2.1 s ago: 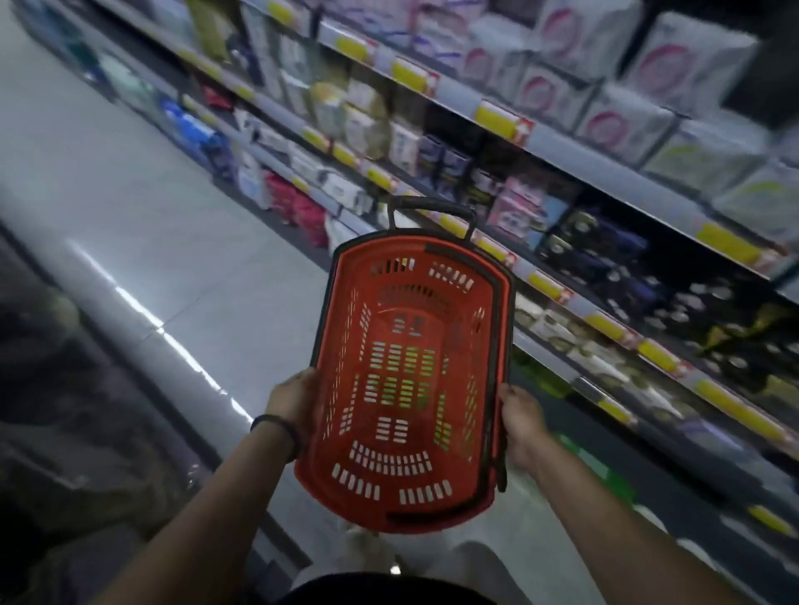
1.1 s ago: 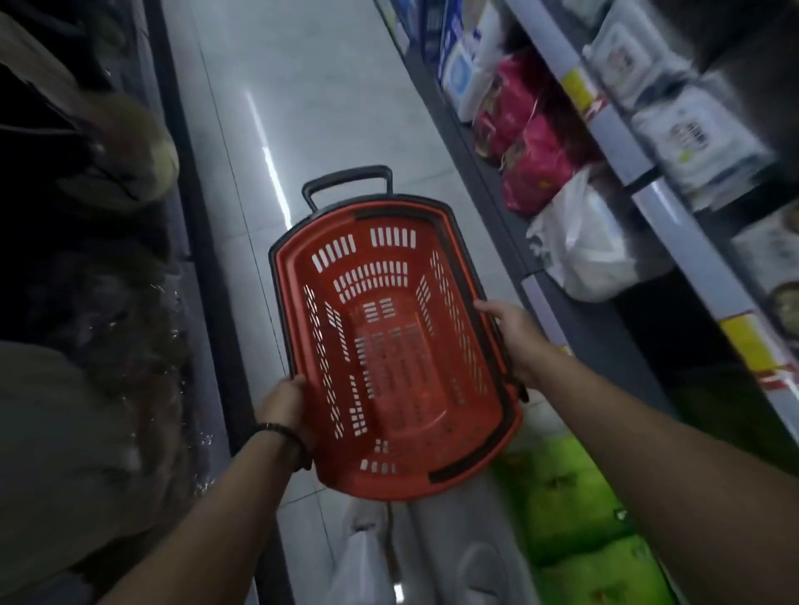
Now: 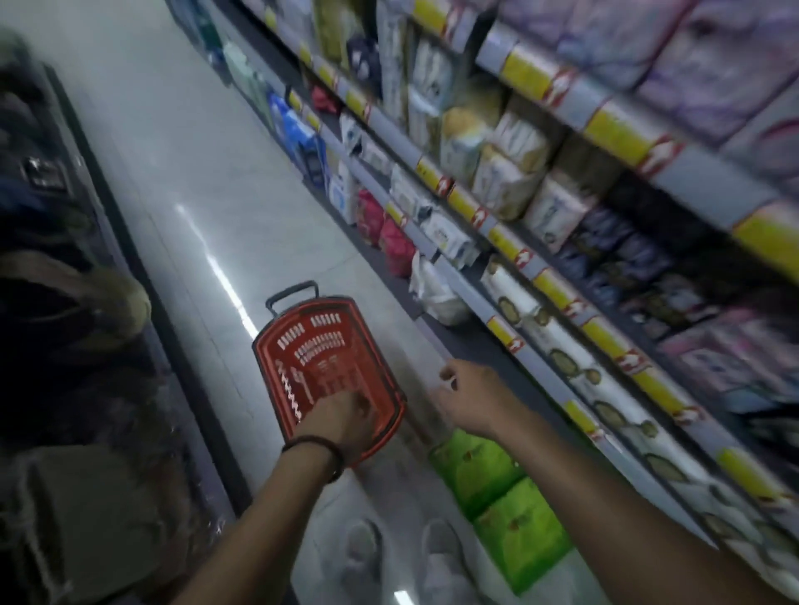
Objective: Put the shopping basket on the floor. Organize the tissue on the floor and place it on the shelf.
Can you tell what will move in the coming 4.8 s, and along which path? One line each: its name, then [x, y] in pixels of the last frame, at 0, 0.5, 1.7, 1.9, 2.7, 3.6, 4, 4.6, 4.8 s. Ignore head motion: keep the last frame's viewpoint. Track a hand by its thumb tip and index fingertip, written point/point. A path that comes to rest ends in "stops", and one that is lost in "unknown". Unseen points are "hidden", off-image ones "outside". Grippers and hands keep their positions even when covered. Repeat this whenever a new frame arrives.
left hand: [377, 402]/[366, 413] [600, 548]/[581, 520] outside outside outside outside outside outside outside
right hand: [431, 384]/[443, 375] [594, 569]/[608, 565] outside outside outside outside outside outside outside

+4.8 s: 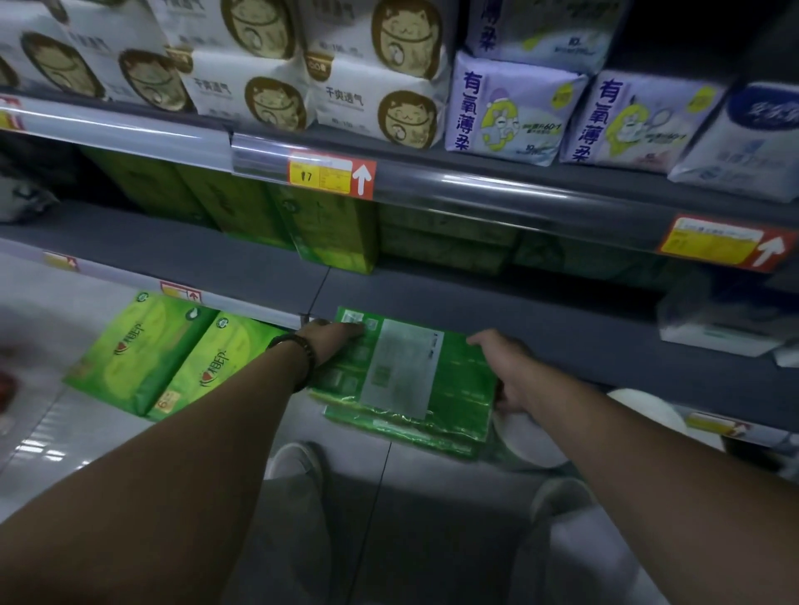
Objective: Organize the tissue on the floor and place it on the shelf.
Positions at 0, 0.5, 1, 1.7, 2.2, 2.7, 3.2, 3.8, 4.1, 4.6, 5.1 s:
green pocket tissue multipack: [407, 374] [416, 336] [444, 295] [430, 272] [429, 314] stops
green pocket tissue multipack: [402, 433] [402, 433] [402, 433] [402, 433] [409, 396] [408, 395] [387, 385] [428, 349] [441, 299] [434, 275] [435, 269]
left hand: [366, 320]/[352, 342] [331, 295]/[329, 303] [380, 258]/[358, 273] [392, 288]/[354, 281] [363, 353]/[346, 353] [364, 340]/[353, 347] [333, 319]/[320, 340] [333, 346]/[322, 333] [332, 323]/[326, 299] [358, 288]/[353, 268] [372, 271]/[348, 258]
right hand: [465, 343]/[461, 359] [486, 297]/[498, 320] [515, 295]/[516, 306] [482, 321]/[481, 312] [474, 354]/[478, 354] [452, 367]/[448, 372] [450, 343]/[460, 356] [498, 352]/[510, 344] [517, 329]/[527, 292] [495, 297]/[491, 309] [503, 300]/[493, 300]

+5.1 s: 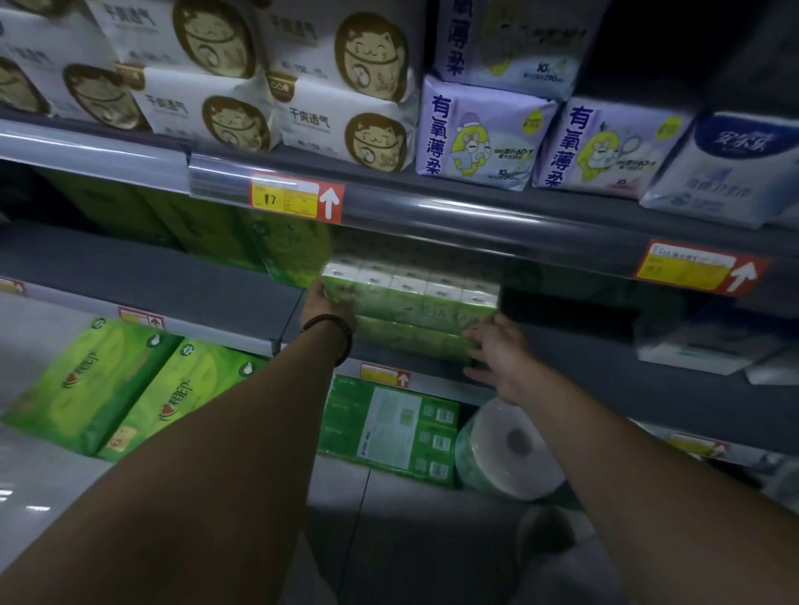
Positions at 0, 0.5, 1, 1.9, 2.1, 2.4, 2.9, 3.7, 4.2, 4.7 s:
green pocket tissue multipack: [409, 294] [413, 321] stops
green pocket tissue multipack: [388, 429] [387, 429] [387, 432] [335, 490] [351, 498] [416, 376] [413, 297] [446, 323] stops
left hand: [345, 296]/[321, 281] [358, 410]/[337, 399] [366, 391]/[334, 392] [238, 402]/[214, 434] [237, 394]/[207, 420] [291, 325]/[267, 327] [327, 256]/[309, 255] [365, 291]/[334, 292] [484, 510]/[445, 473] [487, 516]/[487, 423]
right hand: [481, 324]/[471, 324] [425, 409]/[426, 410] [411, 408]/[411, 405] [448, 422]/[459, 447] [494, 421]/[494, 449] [533, 377]/[532, 391] [504, 299]/[511, 289] [507, 304]/[535, 302] [507, 534]/[513, 406] [505, 492]/[506, 380]

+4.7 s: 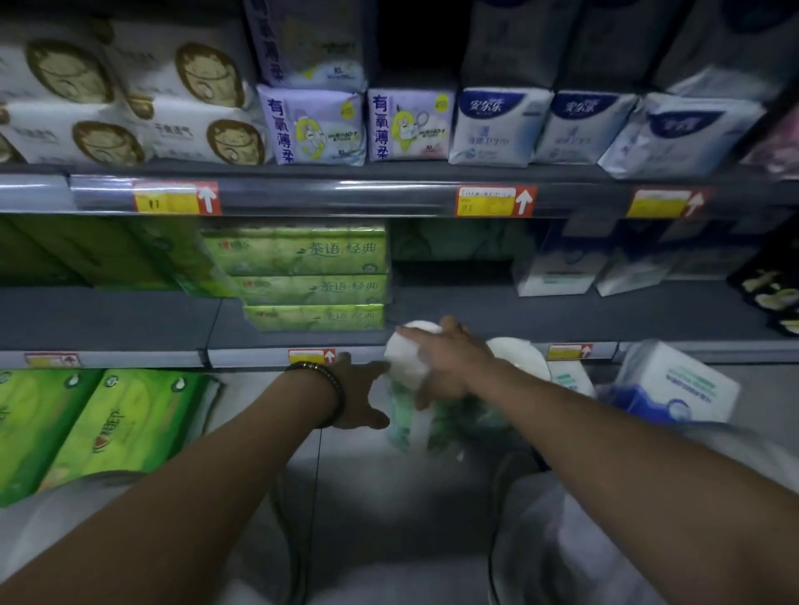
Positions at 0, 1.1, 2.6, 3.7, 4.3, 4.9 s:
mint green kitchen paper roll: [422, 384] [481, 387] [389, 321] [472, 303] [461, 288] [434, 269]
left hand: [391, 421]/[388, 358] [473, 376]/[456, 310] [394, 315]/[362, 313] [501, 361]/[424, 282] [480, 324]/[447, 288] unknown
right hand: [411, 407]/[402, 325] [518, 394]/[497, 327] [519, 358]/[520, 314] [453, 345]/[543, 260] [460, 296]/[483, 266] [454, 296]/[456, 266]

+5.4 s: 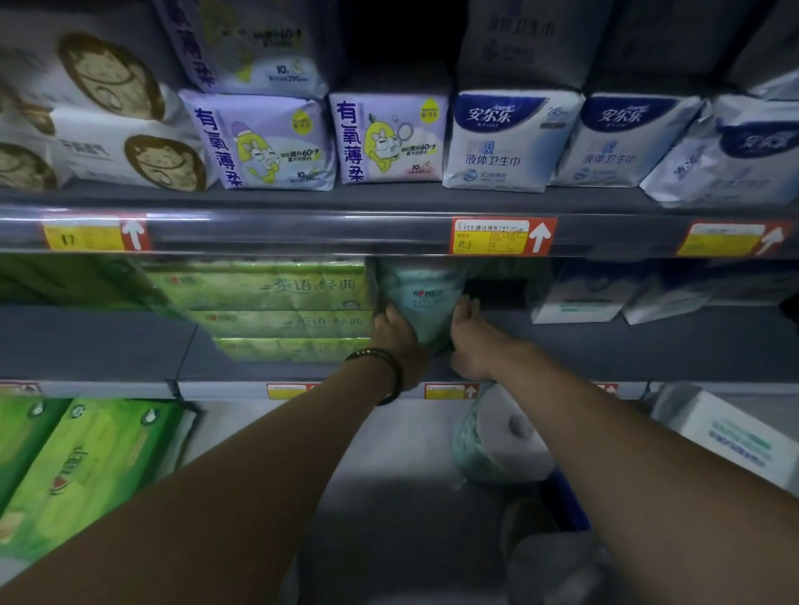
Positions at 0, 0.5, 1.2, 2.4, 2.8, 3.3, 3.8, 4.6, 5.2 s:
mint green kitchen paper roll: [503, 437] [503, 437] [497, 431] [557, 440] [553, 491] [599, 467] [578, 412] [579, 434] [567, 393]
left hand: [423, 349]/[395, 311] [392, 375]/[403, 296] [445, 523]/[437, 453] outside/[524, 407] outside/[567, 412] [659, 582]/[584, 411] [675, 574]/[564, 401] outside/[568, 471] [552, 475]/[490, 361]
right hand: [455, 359]/[465, 294] [452, 371]/[440, 303] [516, 484]/[512, 380] [573, 520]/[596, 448] outside/[754, 396] [736, 497]/[730, 386] [672, 399]/[736, 356] [694, 400]/[735, 366] [719, 409]/[684, 417]

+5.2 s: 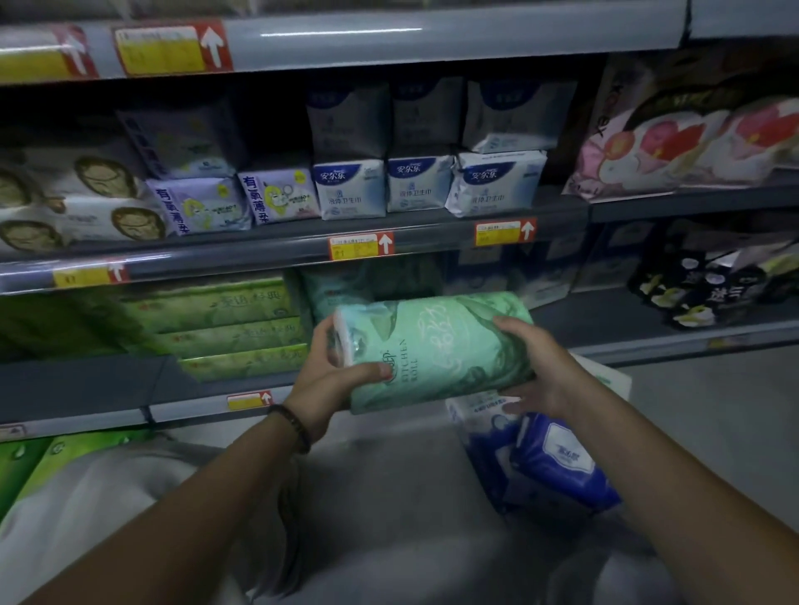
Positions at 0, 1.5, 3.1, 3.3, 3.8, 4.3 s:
mint green kitchen paper roll: [433, 349] [411, 308] [402, 293] stops
blue and white wipes pack: [572, 439] [572, 439] [579, 412] [588, 409] [588, 412] [622, 407]
left hand: [389, 376]/[355, 319] [402, 304]/[382, 300] [506, 430]/[482, 432] [541, 430]/[513, 421] [573, 468]/[541, 446] [581, 404]/[550, 368]
right hand: [483, 324]/[494, 345] [400, 339]/[430, 297] [561, 424]/[591, 428] [576, 454]/[615, 456] [581, 450]/[593, 453] [585, 444]/[597, 463]

